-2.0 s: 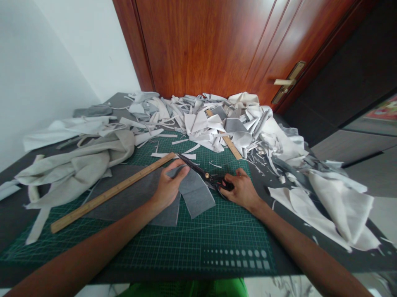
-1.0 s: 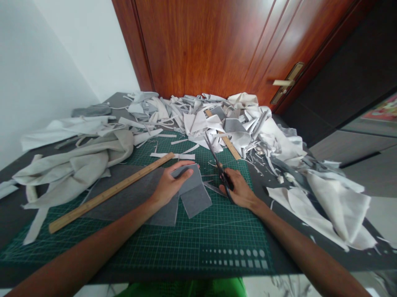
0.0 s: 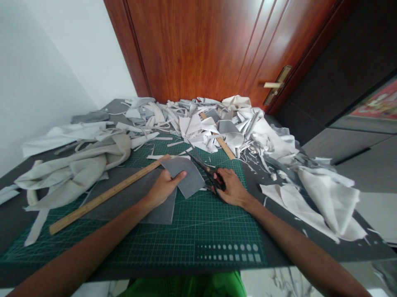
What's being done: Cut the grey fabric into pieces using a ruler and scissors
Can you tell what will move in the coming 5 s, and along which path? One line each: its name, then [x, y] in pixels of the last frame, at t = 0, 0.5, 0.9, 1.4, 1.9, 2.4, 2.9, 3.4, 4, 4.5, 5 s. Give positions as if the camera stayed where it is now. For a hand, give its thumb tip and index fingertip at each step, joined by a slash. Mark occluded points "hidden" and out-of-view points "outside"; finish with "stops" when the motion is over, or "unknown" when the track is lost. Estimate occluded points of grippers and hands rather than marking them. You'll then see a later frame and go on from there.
black tailor scissors: [208, 173] [205, 174] [204, 176] [204, 176] [203, 175] [203, 175] [203, 174] [218, 163] [209, 173] [205, 176] [204, 177]
small grey fabric piece: [185, 175] [181, 169] [175, 165] [175, 165] [176, 165] [176, 165] [176, 165] [177, 166] [175, 164] [171, 162] [165, 159]
left hand: [187, 172]/[186, 168] [187, 170]/[182, 164] [181, 167]/[176, 163] [182, 168]/[176, 163] [182, 168]/[177, 163] [182, 167]/[177, 163] [182, 167]/[176, 162] [183, 168]/[178, 163] [182, 167]/[175, 161] [177, 165]/[171, 159] [172, 158]/[165, 154]
right hand: [214, 186]/[217, 183] [216, 189]/[216, 183] [216, 189]/[217, 182] [215, 188]/[218, 183] [214, 186]/[218, 183] [215, 186]/[218, 184] [215, 184]/[218, 184] [216, 176]/[227, 185] [216, 187]/[218, 182] [216, 190]/[216, 182] [216, 191]/[216, 182]

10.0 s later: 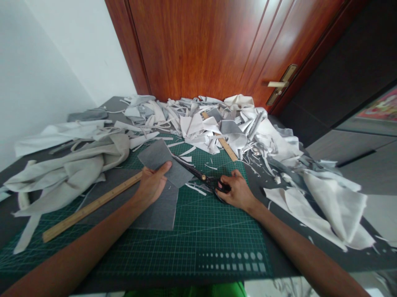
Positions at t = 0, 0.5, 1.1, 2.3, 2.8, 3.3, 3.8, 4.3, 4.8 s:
small grey fabric piece: [165, 162] [166, 162] [165, 162] [161, 163] [152, 159] [157, 160] [160, 162] [161, 163] [162, 164]
left hand: [174, 162]/[165, 153] [173, 163]/[167, 154] [173, 163]/[167, 153] [171, 162]/[164, 156] [161, 156]/[154, 156] [166, 159]/[159, 159] [168, 160]/[160, 160] [172, 163]/[162, 161] [173, 164]/[163, 160]

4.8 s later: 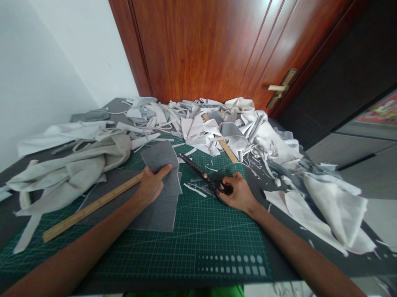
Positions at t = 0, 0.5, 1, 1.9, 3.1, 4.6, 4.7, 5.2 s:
small grey fabric piece: [164, 165] [166, 165] [170, 167] [173, 169] [174, 170] [174, 170] [174, 170] [167, 166]
left hand: [174, 166]/[164, 161] [176, 167]/[168, 160] [180, 170]/[173, 162] [182, 171]/[176, 164] [184, 172]/[177, 157] [183, 172]/[177, 158] [183, 172]/[177, 157] [170, 165]/[171, 158]

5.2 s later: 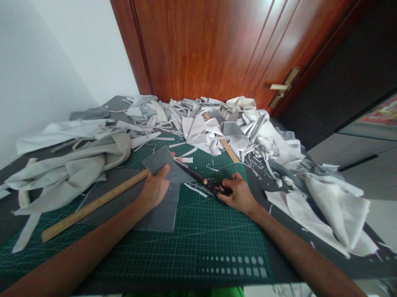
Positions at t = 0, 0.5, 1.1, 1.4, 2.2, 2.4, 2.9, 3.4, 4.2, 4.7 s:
small grey fabric piece: [167, 166] [168, 168] [176, 174] [177, 175] [179, 177] stops
left hand: [170, 165]/[172, 157] [175, 165]/[174, 161] [182, 169]/[181, 163] [183, 171]/[184, 163] [187, 176]/[190, 171] [187, 176]/[190, 170] [187, 176]/[189, 170] [187, 177]/[189, 172] stops

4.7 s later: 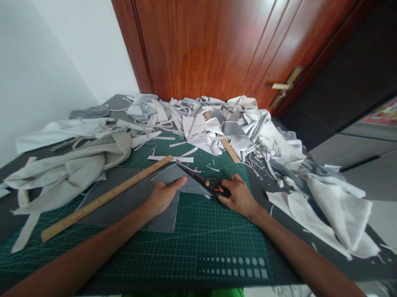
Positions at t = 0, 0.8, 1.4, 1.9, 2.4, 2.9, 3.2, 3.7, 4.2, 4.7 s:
small grey fabric piece: [180, 177] [179, 177] [179, 177] [178, 180] [177, 183] [174, 189] stops
right hand: [218, 193]/[223, 195] [217, 192]/[224, 196] [218, 192]/[223, 195] [220, 192]/[224, 194] [223, 189]/[227, 189] [226, 187]/[228, 186] [226, 186]/[229, 185] [226, 186]/[229, 185] [226, 187]/[229, 185] [226, 190]/[230, 186]

